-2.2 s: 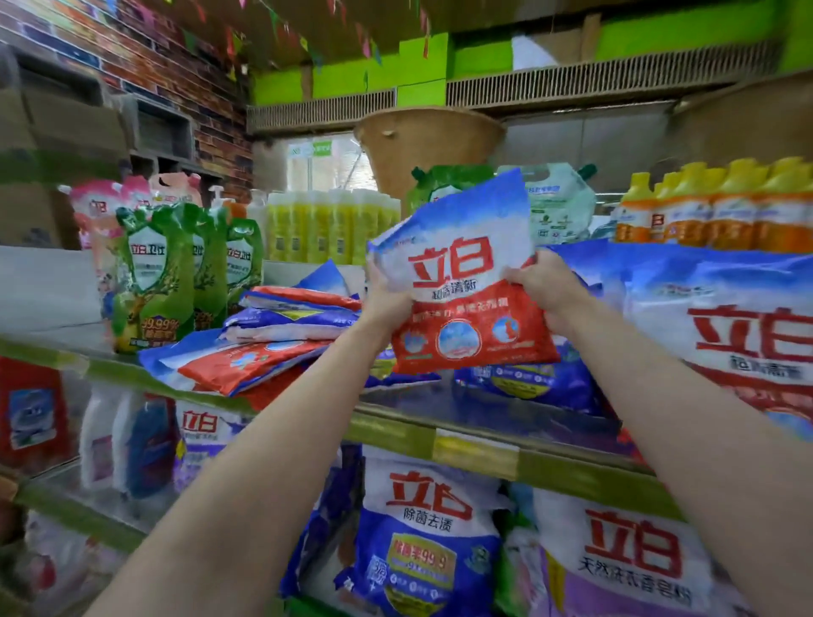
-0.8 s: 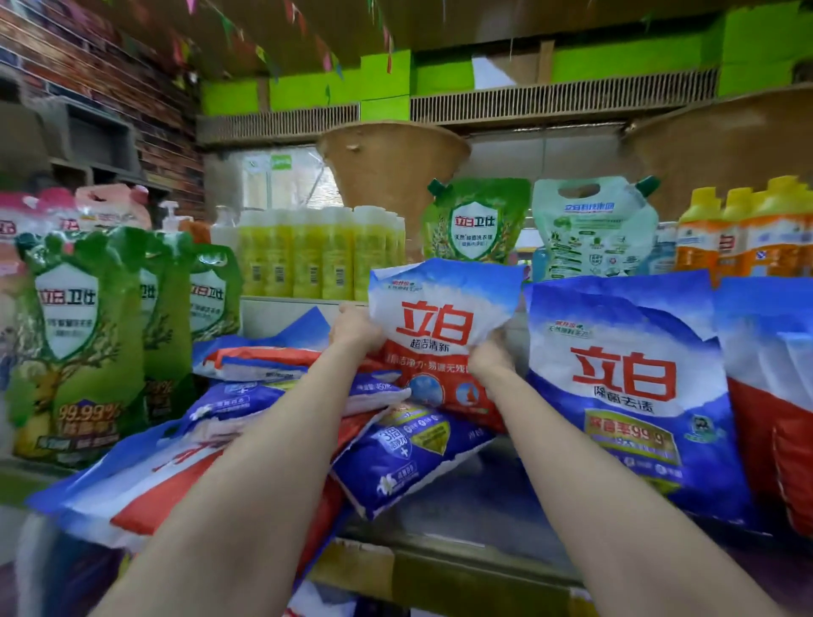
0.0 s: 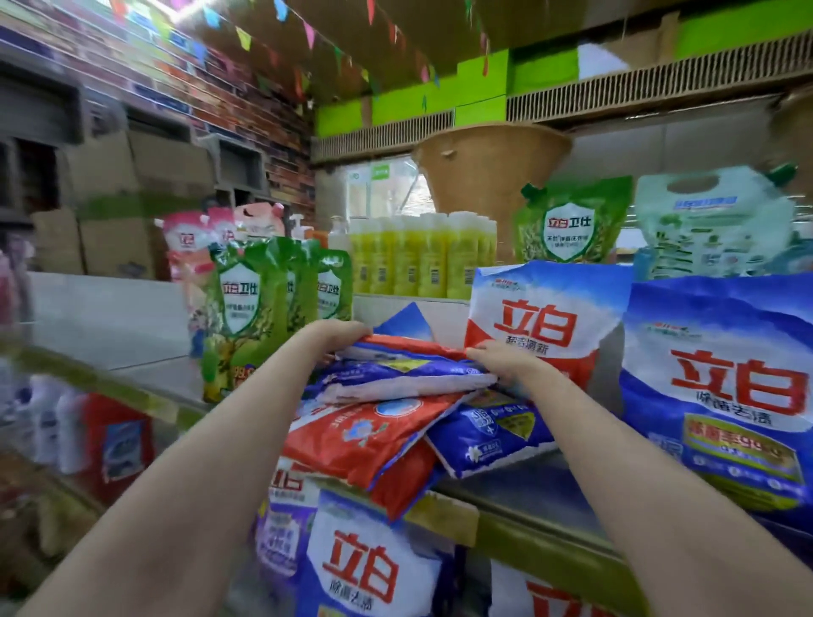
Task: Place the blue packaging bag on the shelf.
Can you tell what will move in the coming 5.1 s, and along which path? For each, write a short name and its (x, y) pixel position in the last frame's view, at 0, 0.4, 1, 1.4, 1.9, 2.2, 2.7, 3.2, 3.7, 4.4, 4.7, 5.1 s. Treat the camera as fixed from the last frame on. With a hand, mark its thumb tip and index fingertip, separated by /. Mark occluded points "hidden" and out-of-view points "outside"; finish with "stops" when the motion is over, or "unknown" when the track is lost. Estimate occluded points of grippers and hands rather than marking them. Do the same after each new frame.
red and white detergent bag: (404, 341) (402, 322) (507, 265) (518, 319) (539, 336) stops
blue detergent bag: (400, 375) (400, 375) (400, 375) (400, 375) (399, 375) (391, 378) (406, 320) (367, 323) (388, 338) (379, 367) (370, 354) (395, 310)
left hand: (371, 330)/(350, 340) (367, 332)/(361, 323) (445, 317)/(448, 290) (458, 340)/(440, 328) (351, 356)/(326, 366) (357, 356)/(338, 384) (399, 294)/(398, 260) (343, 292)/(336, 258) (343, 342)/(325, 323) (350, 370)/(344, 374) (348, 386)/(335, 360) (382, 328)/(375, 325)
right hand: (466, 350)/(468, 361) (465, 330)/(473, 340) (548, 348)/(547, 317) (560, 366)/(588, 324) (464, 351)/(479, 372) (432, 357)/(454, 374) (441, 367)/(447, 371) (411, 371)/(420, 347) (454, 358)/(460, 338) (424, 381)/(432, 379) (426, 386)/(424, 351) (458, 352)/(455, 323)

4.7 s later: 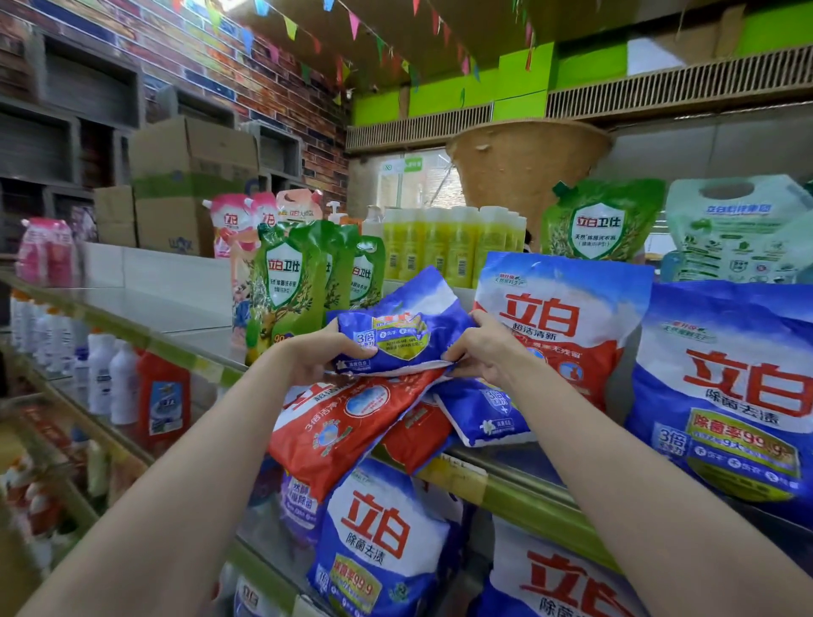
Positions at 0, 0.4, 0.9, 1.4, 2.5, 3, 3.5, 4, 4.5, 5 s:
blue detergent bag: (400, 328) (425, 292) (511, 280) (692, 342) (734, 410) stops
red and white detergent bag: (349, 413) (349, 413) (349, 413) (349, 413) (349, 413) (372, 398) (386, 338) (484, 299) (506, 316) (535, 341)
left hand: (378, 358)/(366, 335) (411, 308)/(404, 306) (463, 291)/(461, 265) (605, 360)/(611, 351) (444, 352)/(423, 337) (345, 378)/(310, 390) (357, 346)/(333, 306) (434, 312)/(431, 273) (468, 331)/(444, 327) (353, 359)/(355, 361)
right hand: (448, 363)/(448, 331) (480, 336)/(478, 310) (544, 311)/(539, 304) (741, 361)/(739, 348) (535, 367)/(532, 345) (424, 372)/(444, 364) (435, 345)/(465, 347) (513, 341)/(533, 319) (546, 343)/(539, 316) (430, 347)/(429, 346)

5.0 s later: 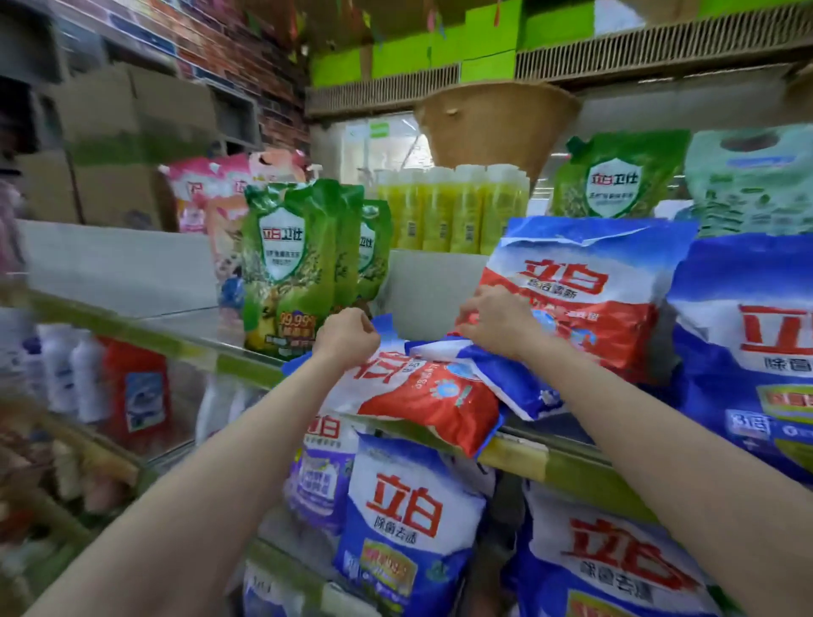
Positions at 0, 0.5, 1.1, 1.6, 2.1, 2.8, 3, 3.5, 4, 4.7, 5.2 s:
red and white detergent bag: (578, 305) (580, 296) (610, 280) (631, 350) stops
blue detergent bag: (508, 379) (529, 379) (528, 332) (527, 253) (752, 311) outside outside stops
red and white detergent bag: (400, 382) (400, 382) (400, 382) (400, 382) (400, 382) (400, 382) (400, 382) (416, 393) (439, 376) (433, 244) (434, 234)
left hand: (373, 335)/(374, 337) (483, 329)/(444, 352) (478, 267)/(478, 287) (492, 202)/(495, 178) (622, 278)/(642, 261) (674, 331)/(654, 321) (566, 311)/(552, 310) (371, 364)/(360, 397) (406, 363)/(397, 366) (390, 242)/(398, 215) (387, 240)/(391, 219)
right hand: (461, 317)/(457, 317) (501, 346)/(499, 317) (541, 328)/(520, 295) (559, 263)/(524, 288) outside (795, 337)/(791, 301) (599, 327)/(607, 317) (434, 363)/(424, 360) (440, 361)/(433, 369) (467, 303)/(455, 313) (501, 276)/(506, 263)

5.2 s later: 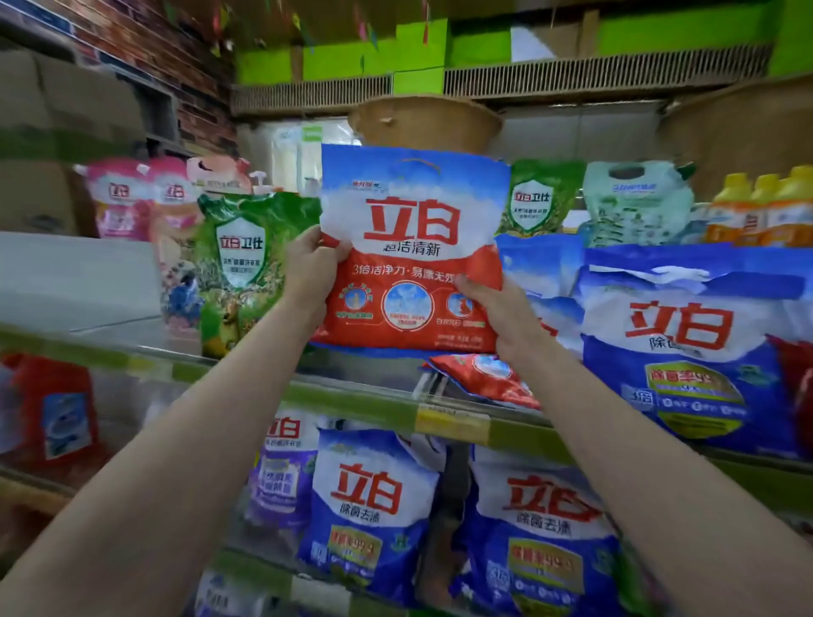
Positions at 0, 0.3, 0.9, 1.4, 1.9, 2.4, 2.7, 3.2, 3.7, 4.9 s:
red and white detergent bag: (409, 251) (470, 298) (373, 436) (368, 329) (465, 312) (445, 289) (462, 305) (461, 310) (454, 311) (408, 246)
left hand: (354, 251)/(357, 233) (398, 285)/(401, 292) (382, 405)/(368, 401) (387, 355)/(389, 342) (462, 344)/(452, 332) (447, 331)/(436, 306) (457, 319)/(462, 323) (455, 315)/(461, 319) (443, 316)/(455, 319) (384, 265)/(378, 261)
right hand: (452, 281)/(455, 270) (512, 315)/(518, 305) (473, 410)/(490, 397) (460, 355)/(471, 347) (521, 335)/(536, 335) (508, 316)/(511, 303) (514, 336)/(552, 330) (514, 318)/(509, 332) (504, 310)/(522, 320) (507, 245)/(508, 259)

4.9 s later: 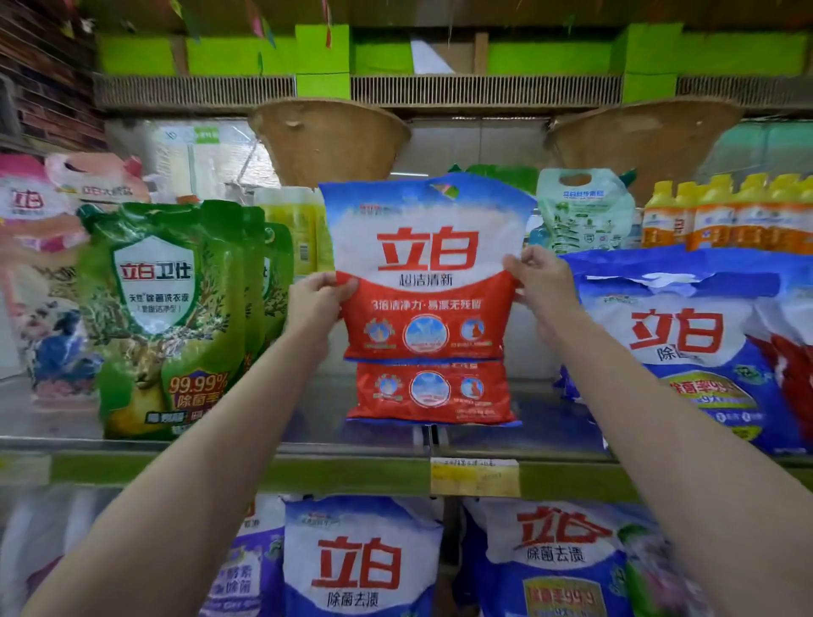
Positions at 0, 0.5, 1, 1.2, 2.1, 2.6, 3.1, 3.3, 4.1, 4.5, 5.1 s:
red and white detergent bag: (427, 270) (433, 359) (429, 288) (428, 337) (427, 340) (438, 349) (442, 348) (443, 314) (445, 351) (433, 328) (421, 332)
left hand: (358, 288)/(354, 285) (369, 346)/(372, 360) (358, 268)/(354, 272) (361, 307)/(361, 311) (378, 300)/(374, 294) (391, 297)/(395, 305) (377, 323)/(367, 331) (364, 288)/(364, 296) (421, 436)/(389, 349) (408, 411)/(384, 364) (403, 404)/(378, 354)
right hand: (501, 258)/(509, 274) (495, 335)/(493, 343) (498, 256)/(497, 268) (492, 303)/(480, 302) (484, 303)/(472, 305) (488, 302)/(473, 310) (498, 320)/(507, 331) (512, 280)/(519, 294) (475, 429)/(492, 359) (461, 409)/(487, 356) (442, 426)/(460, 366)

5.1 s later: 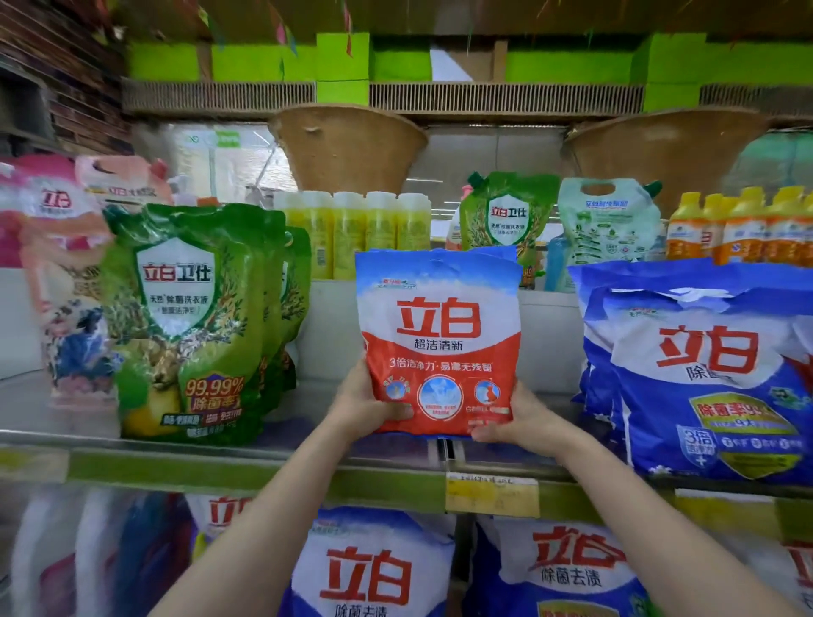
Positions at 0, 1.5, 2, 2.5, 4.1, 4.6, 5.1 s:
blue detergent bag: (714, 384) (699, 381) (682, 378) (688, 381) (611, 378) (638, 383) (645, 387)
red and white detergent bag: (440, 341) (454, 354) stops
left hand: (418, 414)/(393, 362) (647, 292)/(645, 305) (637, 324)/(632, 331) (646, 339)/(618, 350) (595, 325)/(600, 338) (545, 310)/(588, 321) (555, 315)/(591, 323)
right hand: (458, 439)/(476, 376) (767, 322)/(752, 339) (761, 353)/(747, 366) (760, 354)/(738, 353) (678, 344)/(656, 347) (741, 326)/(687, 355) (700, 337)/(707, 352)

